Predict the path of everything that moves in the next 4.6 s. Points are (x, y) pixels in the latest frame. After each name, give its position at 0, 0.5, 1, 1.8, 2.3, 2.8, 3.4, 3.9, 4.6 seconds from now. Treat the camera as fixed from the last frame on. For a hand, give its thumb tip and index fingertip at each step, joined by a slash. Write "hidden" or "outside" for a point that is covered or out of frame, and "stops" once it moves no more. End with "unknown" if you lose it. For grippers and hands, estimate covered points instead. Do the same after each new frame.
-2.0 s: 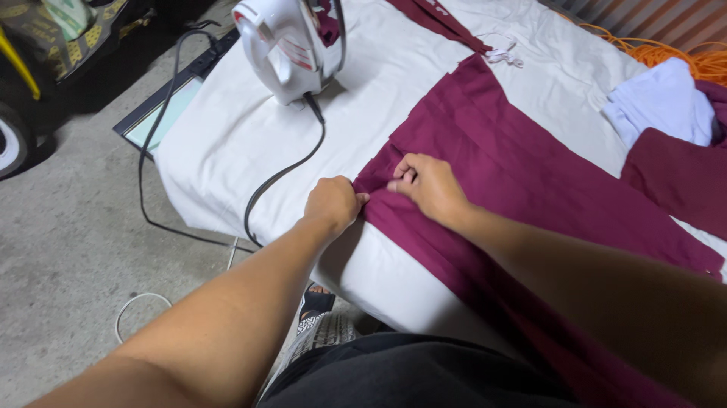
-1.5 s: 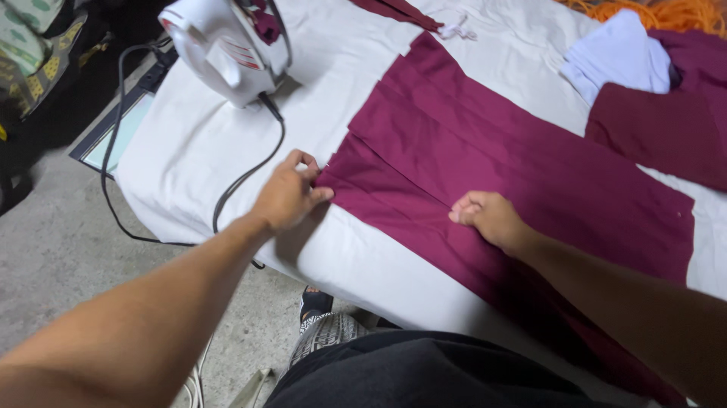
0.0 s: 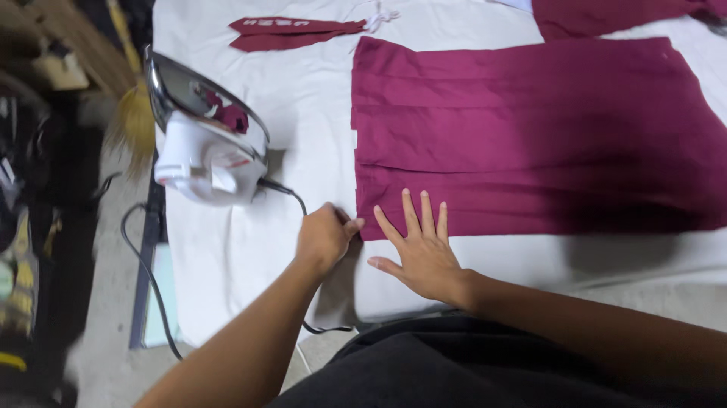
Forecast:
white corded clothes iron: (207, 142) (196, 139) (407, 49) (622, 245) (653, 239) (648, 231) (676, 229) (667, 232) (525, 230)
maroon pleated skirt: (528, 138) (569, 142) stops
left hand: (357, 219)/(341, 230) (223, 168)/(190, 160) (499, 13)/(439, 9) (703, 249)/outside outside outside outside outside (588, 234)/(640, 209)
right hand: (373, 260)/(380, 210) (339, 265)/(378, 209) (329, 262)/(380, 206) (346, 284)/(387, 234) (363, 293)/(392, 237) (399, 305)/(407, 249) (394, 303)/(401, 246) (392, 303)/(409, 245) (669, 311)/(671, 293)

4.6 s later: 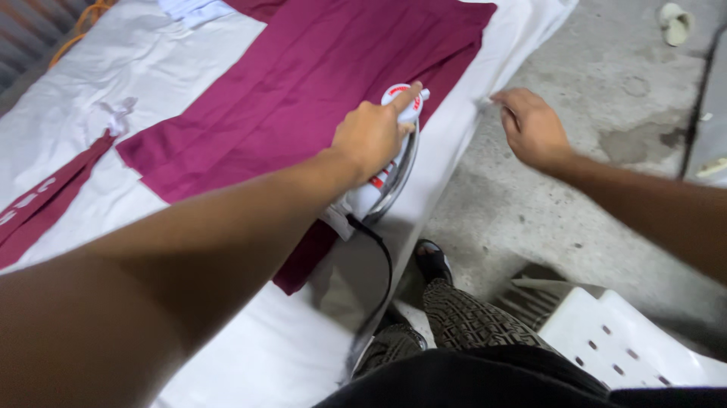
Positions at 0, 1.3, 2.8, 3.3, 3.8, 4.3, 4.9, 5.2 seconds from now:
white corded clothes iron: (381, 162) (262, 320) (444, 77) (344, 213) (294, 302) (273, 397) (321, 311) (329, 313)
maroon pleated skirt: (312, 108) (322, 110) (352, 27) (336, 64) (331, 55) (309, 78) (281, 79) (276, 83)
left hand: (410, 127)/(417, 83) (292, 294)/(293, 242) (462, 46)/(453, 6) (347, 188)/(334, 146) (279, 279)/(250, 234) (226, 359)/(150, 377) (256, 307)/(192, 355) (271, 311)/(210, 363)
right hand: (499, 118)/(490, 107) (457, 70)/(440, 47) (476, 7)/(457, 7) (464, 22)/(444, 25) (306, 163)/(291, 167) (290, 237)/(272, 238) (277, 242)/(265, 243) (273, 245)/(262, 243)

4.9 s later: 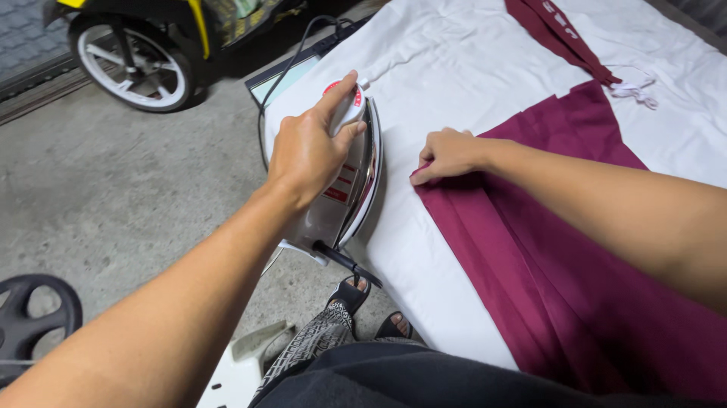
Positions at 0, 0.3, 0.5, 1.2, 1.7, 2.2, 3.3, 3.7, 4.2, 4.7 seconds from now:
white corded clothes iron: (335, 176) (329, 180) (322, 187) (339, 193) (404, 215) (411, 209) (448, 229) (429, 201) (451, 228) (452, 240)
maroon pleated skirt: (602, 261) (599, 254) (598, 249) (601, 249) (592, 241) (589, 240) (597, 232) (592, 223) (597, 226) (599, 226)
left hand: (363, 127)/(352, 70) (354, 135)/(339, 79) (347, 139)/(332, 84) (355, 145)/(338, 94) (409, 164)/(382, 119) (418, 165)/(389, 118) (454, 174)/(415, 136) (430, 148)/(394, 114) (454, 174)/(418, 133) (457, 185)/(422, 143)
right hand: (422, 182)/(428, 174) (421, 178)/(428, 171) (431, 170)/(429, 167) (428, 182)/(419, 178) (418, 158)/(420, 154) (430, 169)/(425, 140) (463, 197)/(469, 184) (461, 196)/(470, 182) (466, 194)/(471, 179) (470, 191)/(476, 178)

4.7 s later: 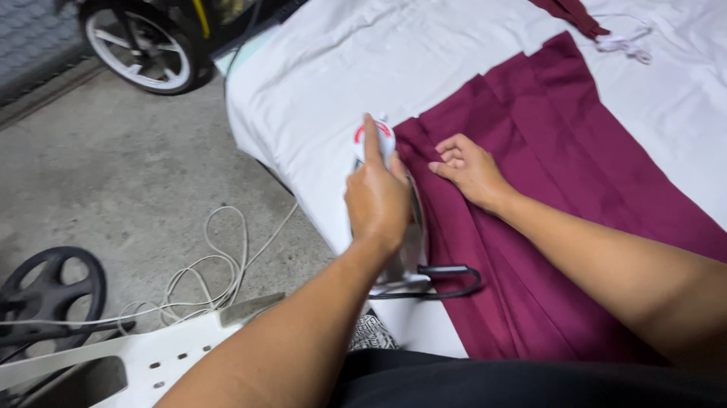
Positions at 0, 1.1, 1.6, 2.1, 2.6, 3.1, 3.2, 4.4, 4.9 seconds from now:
white corded clothes iron: (390, 213) (279, 71) outside (340, 25) (340, 25) (340, 25) (340, 25) (340, 25) (339, 4)
maroon pleated skirt: (568, 204) (583, 307) (546, 244) (520, 222) (519, 229) (506, 231) (511, 240) (488, 243) (295, 118)
left hand: (395, 156)/(360, 113) (301, 36)/outside outside (329, 106)/(308, 85) (384, 177)/(398, 171) (392, 150)/(389, 156) (387, 153)/(389, 154) (364, 160)/(363, 154) (320, 57)/(307, 25)
right hand: (432, 166)/(441, 153) (452, 247)/(470, 236) (436, 170)/(452, 174) (411, 171)/(436, 169) (411, 165)/(423, 160) (369, 190)/(385, 171) (372, 214)/(396, 185) (328, 221)/(375, 175) (295, 165)/(364, 148)

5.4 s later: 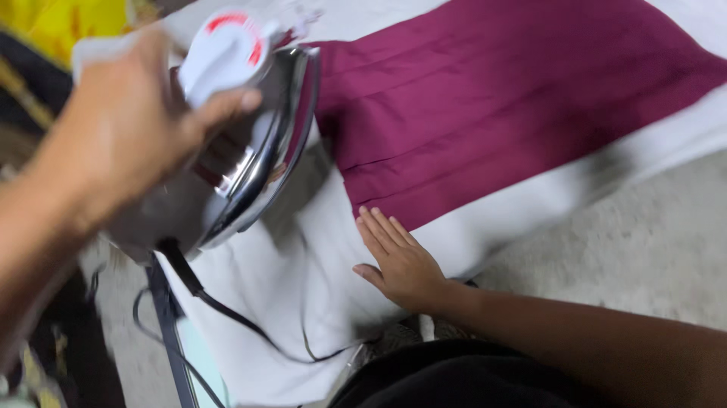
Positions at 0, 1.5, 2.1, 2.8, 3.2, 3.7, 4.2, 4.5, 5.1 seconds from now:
white corded clothes iron: (222, 147) (601, 114) (453, 189) (430, 282) (507, 136) (503, 138) (497, 97) (443, 135) (397, 142)
maroon pleated skirt: (505, 102) (505, 102) (505, 102) (505, 102) outside outside outside outside outside
left hand: (242, 105)/(194, 75) (665, 87)/(710, 32) (476, 180)/(504, 120) (409, 215)/(340, 221) (489, 98)/(448, 136) (473, 100)/(448, 137) (474, 42)/(442, 67) (407, 97)/(388, 122) (352, 113)/(341, 137)
right hand: (353, 274)/(361, 221) (398, 281)/(395, 238) (618, 96)/(649, 50) (629, 83)/(598, 59) (571, 84)/(555, 69) (538, 61)/(534, 62) (535, 48)/(531, 49) (545, 43)/(539, 44) (603, 53)/(553, 23)

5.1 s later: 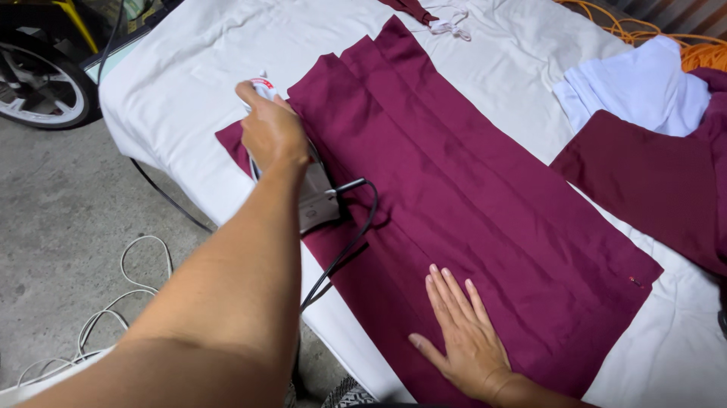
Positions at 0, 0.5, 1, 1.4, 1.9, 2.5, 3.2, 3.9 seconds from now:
white corded clothes iron: (292, 159) (264, 113) (254, 194) (256, 189) (248, 132) (243, 141) (191, 95) (353, 282)
maroon pleated skirt: (454, 215) (454, 215) (449, 240) (434, 204) (435, 187) (432, 189) (435, 222) (441, 248)
left hand: (275, 96)/(249, 91) (248, 48)/(221, 34) (216, 116)/(176, 105) (234, 121)/(202, 112) (231, 69)/(197, 50) (212, 81)/(177, 63) (208, 60)/(168, 13) (373, 320)/(393, 257)
right hand: (412, 335)/(432, 276) (410, 333)/(434, 275) (333, 175)/(335, 150) (291, 100)/(303, 100) (312, 106)/(321, 96) (319, 106)/(300, 105) (390, 260)/(368, 231) (480, 378)/(496, 352)

